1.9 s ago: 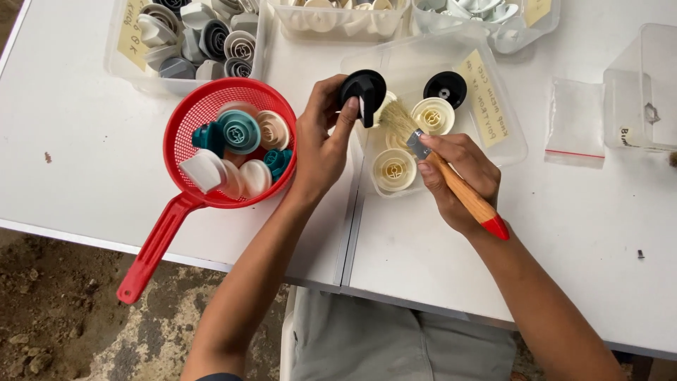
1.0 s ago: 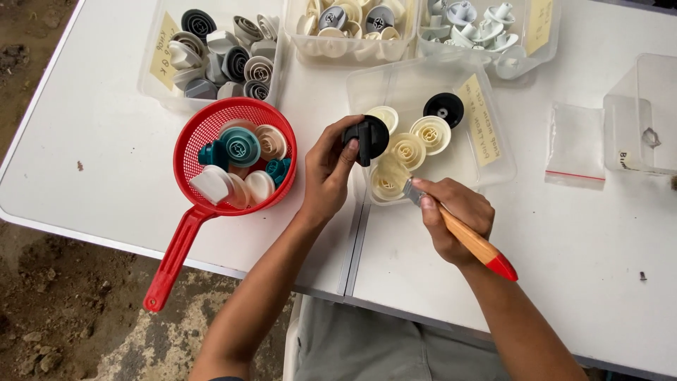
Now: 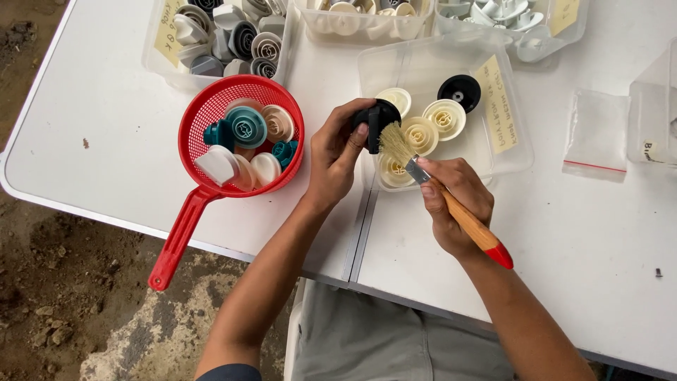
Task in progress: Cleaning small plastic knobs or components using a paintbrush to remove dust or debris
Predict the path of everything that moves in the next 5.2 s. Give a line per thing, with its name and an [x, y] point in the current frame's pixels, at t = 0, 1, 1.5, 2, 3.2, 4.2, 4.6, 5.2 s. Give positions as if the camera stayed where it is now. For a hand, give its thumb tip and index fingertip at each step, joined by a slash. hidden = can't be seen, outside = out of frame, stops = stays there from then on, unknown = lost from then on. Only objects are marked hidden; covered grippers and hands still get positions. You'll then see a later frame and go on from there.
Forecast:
black plastic knob: [377, 123] [357, 117] [360, 121] [356, 114] [376, 112] stops
wooden paintbrush with red tip: [446, 198] [437, 185] [433, 191] [431, 173] [437, 187] [442, 190] [448, 187] [436, 182]
left hand: [363, 121]/[371, 98] [339, 115]/[349, 92] [344, 119]/[353, 94] [337, 115]/[343, 92] [364, 123]/[366, 95] [379, 134]/[376, 95] stops
right hand: [430, 184]/[419, 164] [413, 165]/[397, 153] [409, 171]/[396, 154] [400, 150]/[386, 149] [405, 164]/[397, 165] [417, 159]/[407, 149] [415, 157]/[404, 155] [403, 158]/[398, 157]

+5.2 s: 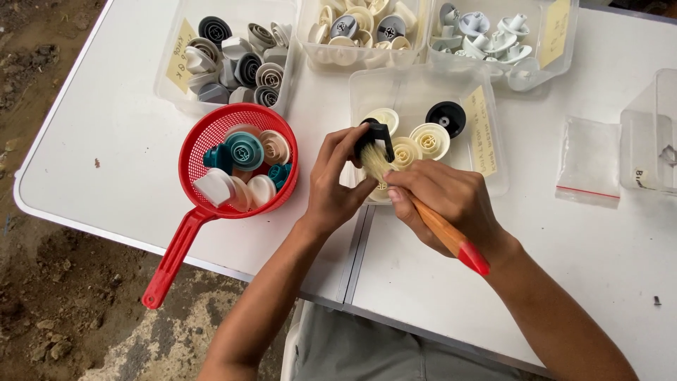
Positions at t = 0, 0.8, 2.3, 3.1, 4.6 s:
wooden paintbrush with red tip: [423, 210] [419, 209] [435, 209] [434, 196] [443, 195]
right hand: [391, 186]/[388, 184] [390, 182]/[394, 182] [404, 190]/[404, 178] [405, 174]/[397, 167] [411, 173]/[397, 165]

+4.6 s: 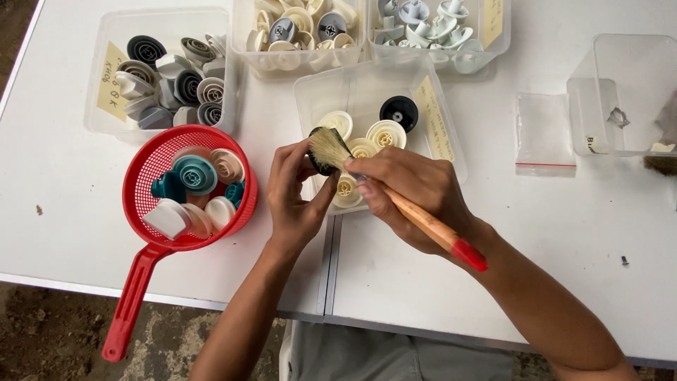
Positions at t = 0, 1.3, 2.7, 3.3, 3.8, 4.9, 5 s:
black plastic knob: [326, 150] [326, 148] [326, 149] [334, 151] [337, 163] [325, 160] [327, 161]
wooden paintbrush with red tip: [397, 199] [381, 209] [405, 216] [405, 191] [410, 199] [440, 200] [418, 204]
left hand: [334, 171]/[309, 138] [332, 170]/[307, 133] [324, 160]/[305, 135] [329, 167]/[295, 155] [327, 168]/[305, 159] [317, 162]/[294, 151] [318, 163]/[295, 152]
right hand: [360, 181]/[346, 174] [345, 189]/[343, 186] [363, 194]/[354, 197] [366, 170]/[361, 180] [370, 174]/[366, 181] [396, 168]/[380, 175] [378, 180]/[366, 180]

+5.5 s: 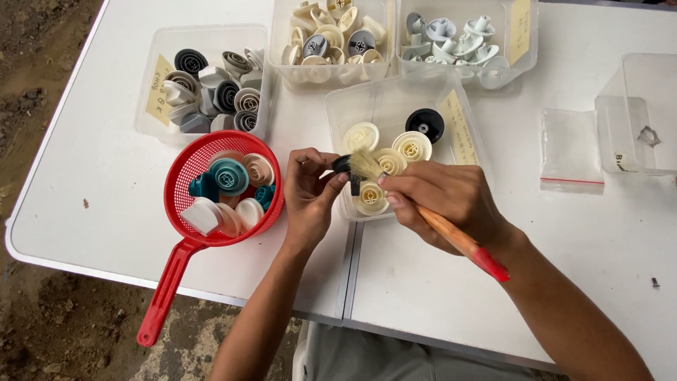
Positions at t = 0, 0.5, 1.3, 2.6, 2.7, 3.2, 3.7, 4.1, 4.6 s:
black plastic knob: [351, 170] [359, 173] [365, 171] [344, 157] [345, 157] [341, 163] [351, 158] [352, 158] [359, 157]
wooden paintbrush with red tip: [426, 215] [436, 211] [435, 211] [434, 205] [441, 207] [450, 211] [425, 217] [427, 214] [435, 209]
left hand: [344, 170]/[323, 161] [350, 175]/[331, 169] [354, 180]/[338, 173] [340, 168]/[333, 133] [338, 166]/[331, 133] [334, 166]/[324, 143] [333, 161]/[338, 146] [330, 173]/[333, 153] [355, 179]/[347, 145]
right hand: [393, 190]/[387, 191] [397, 193]/[402, 221] [396, 185]/[392, 192] [399, 179]/[385, 183] [406, 182]/[393, 197] [410, 184]/[390, 188] [385, 195]/[380, 198] [387, 194]/[377, 194] [396, 189]/[388, 191]

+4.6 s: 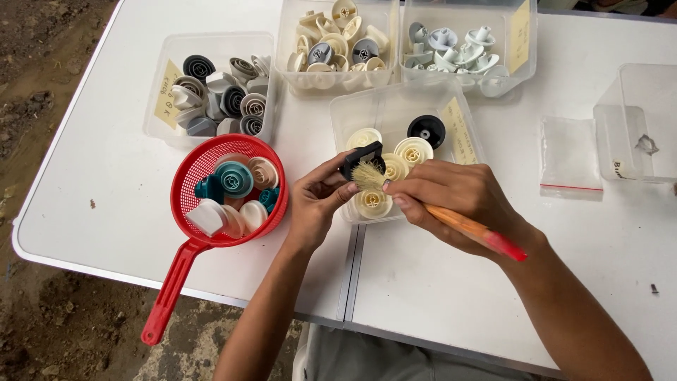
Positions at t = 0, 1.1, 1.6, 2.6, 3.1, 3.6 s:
black plastic knob: [362, 162] [352, 150] [358, 154] [354, 186] [350, 183] [341, 169]
wooden paintbrush with red tip: [436, 213] [429, 203] [451, 175] [444, 213] [455, 209] [452, 181]
left hand: [358, 184]/[351, 150] [346, 174]/[331, 145] [347, 178]/[336, 149] [325, 173]/[327, 165] [322, 173]/[327, 167] [318, 168]/[324, 158]
right hand: [399, 193]/[391, 195] [395, 179]/[389, 183] [423, 146]/[413, 167] [406, 189]/[389, 191] [419, 182]/[398, 179] [423, 161]/[399, 161]

